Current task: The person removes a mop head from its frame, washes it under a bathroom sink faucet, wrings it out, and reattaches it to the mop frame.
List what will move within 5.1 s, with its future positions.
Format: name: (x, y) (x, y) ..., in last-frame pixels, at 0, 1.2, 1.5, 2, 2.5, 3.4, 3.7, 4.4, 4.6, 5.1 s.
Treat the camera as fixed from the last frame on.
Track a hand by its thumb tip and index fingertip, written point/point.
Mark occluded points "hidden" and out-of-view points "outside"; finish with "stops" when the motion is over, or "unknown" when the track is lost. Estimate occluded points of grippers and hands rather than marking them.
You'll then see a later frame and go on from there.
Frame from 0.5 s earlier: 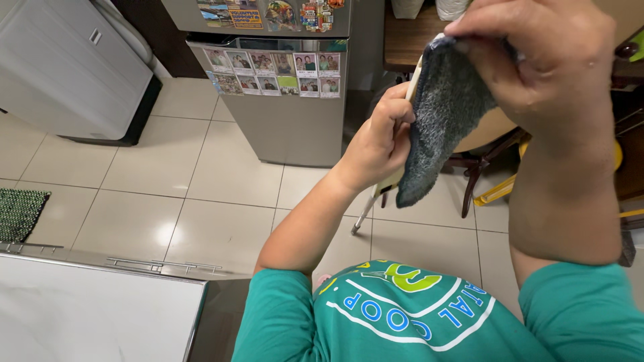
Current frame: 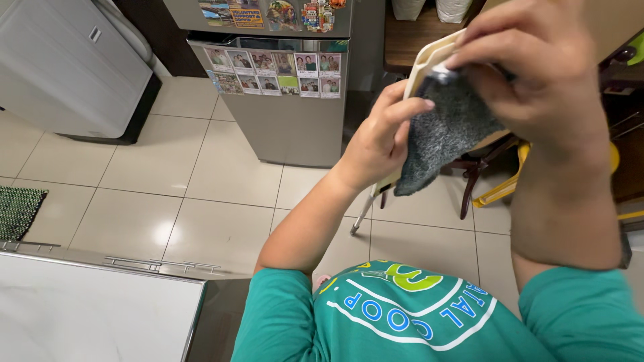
gray microfiber mop pad: (446, 123) (459, 115) (455, 112) (448, 107) (448, 109) (448, 110) (448, 106) (447, 112) stops
cream flat mop frame with metal handle: (415, 85) (427, 86) (411, 76) (406, 75) (403, 76) (390, 180) (393, 181) (394, 182) (393, 183) (388, 184)
left hand: (409, 121)/(424, 104) (419, 125)/(426, 102) (423, 105)/(405, 94) (415, 102)/(406, 94) (417, 102)/(404, 95) (409, 97)/(420, 60) (411, 98)/(422, 62) (407, 97)/(413, 59) (407, 97)/(410, 59) (402, 97)/(407, 61)
right hand: (464, 65)/(465, 65) (475, 65)/(474, 53) (485, 73)/(496, 39) (497, 75)/(498, 62) (478, 55)/(487, 26) (505, 56)/(544, 11) (511, 37)/(548, 4) (517, 31)/(547, 5) (517, 27)/(548, 0) (510, 40)/(530, 11)

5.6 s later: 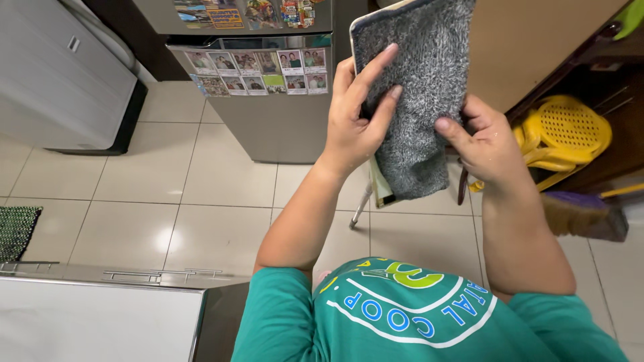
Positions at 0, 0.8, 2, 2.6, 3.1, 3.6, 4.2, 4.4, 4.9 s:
gray microfiber mop pad: (418, 96) (398, 100) (406, 76) (404, 68) (409, 74) (401, 80) (362, 80) (359, 78) (387, 81)
cream flat mop frame with metal handle: (378, 176) (366, 164) (356, 90) (354, 96) (360, 92) (354, 98) (408, 90) (405, 89) (340, 78)
left hand: (393, 93)/(391, 52) (369, 78)/(362, 39) (358, 119)/(335, 103) (369, 157)/(362, 151) (340, 142)/(332, 126) (363, 148)/(358, 132) (325, 112)/(335, 112) (319, 118)/(329, 113) (350, 134)/(351, 108)
right hand: (441, 123)/(433, 101) (419, 180)/(411, 176) (428, 94)/(420, 78) (425, 93)/(423, 72) (433, 93)/(427, 78) (405, 139)/(410, 110) (370, 157)/(377, 145) (373, 158)/(379, 136) (371, 146)/(384, 117)

